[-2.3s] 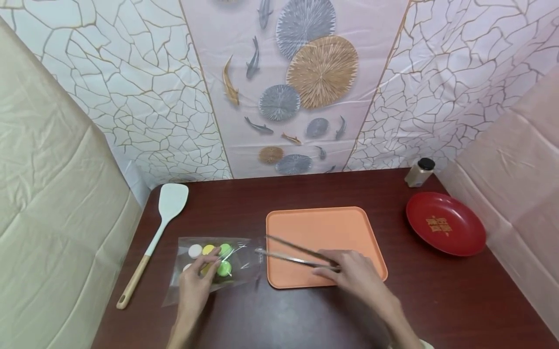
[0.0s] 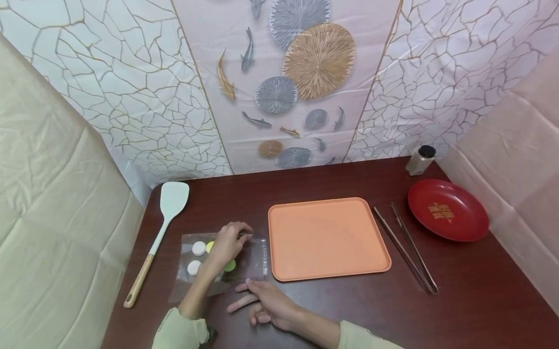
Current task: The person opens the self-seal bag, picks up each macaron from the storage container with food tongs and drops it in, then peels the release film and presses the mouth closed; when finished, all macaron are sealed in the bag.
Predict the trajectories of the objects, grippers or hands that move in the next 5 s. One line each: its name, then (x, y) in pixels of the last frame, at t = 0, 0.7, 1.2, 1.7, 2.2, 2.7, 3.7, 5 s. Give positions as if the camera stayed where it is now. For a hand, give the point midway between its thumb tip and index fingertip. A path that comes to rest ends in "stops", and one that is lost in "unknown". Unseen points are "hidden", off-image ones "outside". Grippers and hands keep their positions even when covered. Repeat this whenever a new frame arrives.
clear self-seal bag of macarons: (222, 266) (231, 263) (234, 260) (237, 254) (237, 254) (238, 256) (237, 270) (234, 270)
left hand: (257, 232) (226, 225) (213, 227) (207, 229) (210, 233) (208, 234) (214, 241) (214, 244)
right hand: (245, 284) (266, 255) (273, 240) (277, 235) (277, 237) (286, 230) (211, 238) (216, 237)

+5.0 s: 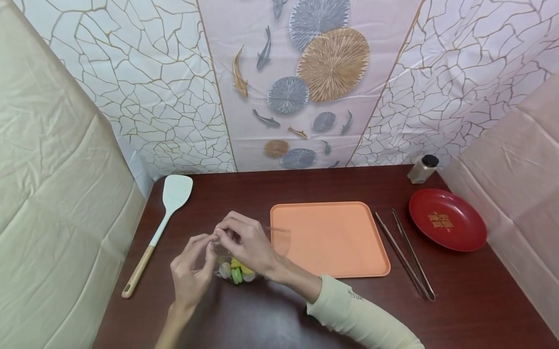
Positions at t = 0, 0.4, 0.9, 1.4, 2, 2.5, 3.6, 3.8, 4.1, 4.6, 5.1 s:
thin release film strip: hidden hidden hidden (219, 231) (245, 227) (279, 222) (335, 219) (375, 220) (390, 242) (409, 247) (388, 222)
left hand: (221, 239) (219, 239) (219, 239) (218, 241) (214, 243) (213, 243) (209, 242) (207, 242) (207, 240) stops
right hand: (223, 232) (221, 232) (219, 234) (223, 229) (252, 222) (288, 217) (371, 215) (383, 216) (394, 235) (414, 228) (391, 213)

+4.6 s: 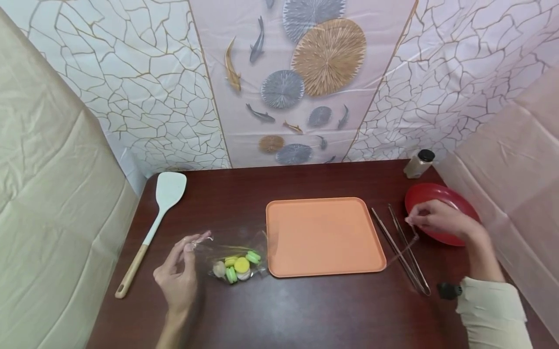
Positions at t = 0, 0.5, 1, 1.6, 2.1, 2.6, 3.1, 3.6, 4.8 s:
thin release film strip: (406, 246) (385, 220) (386, 219) (391, 215) stops
right hand: (411, 224) (387, 209) (385, 198) (394, 181) (413, 177) unknown

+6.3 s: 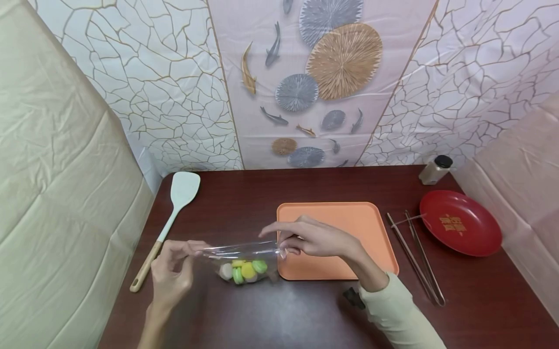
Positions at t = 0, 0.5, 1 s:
clear self-seal bag of macarons: (244, 263) (241, 264) (246, 249)
left hand: (204, 249) (212, 238) (233, 223)
right hand: (278, 242) (275, 231) (271, 219)

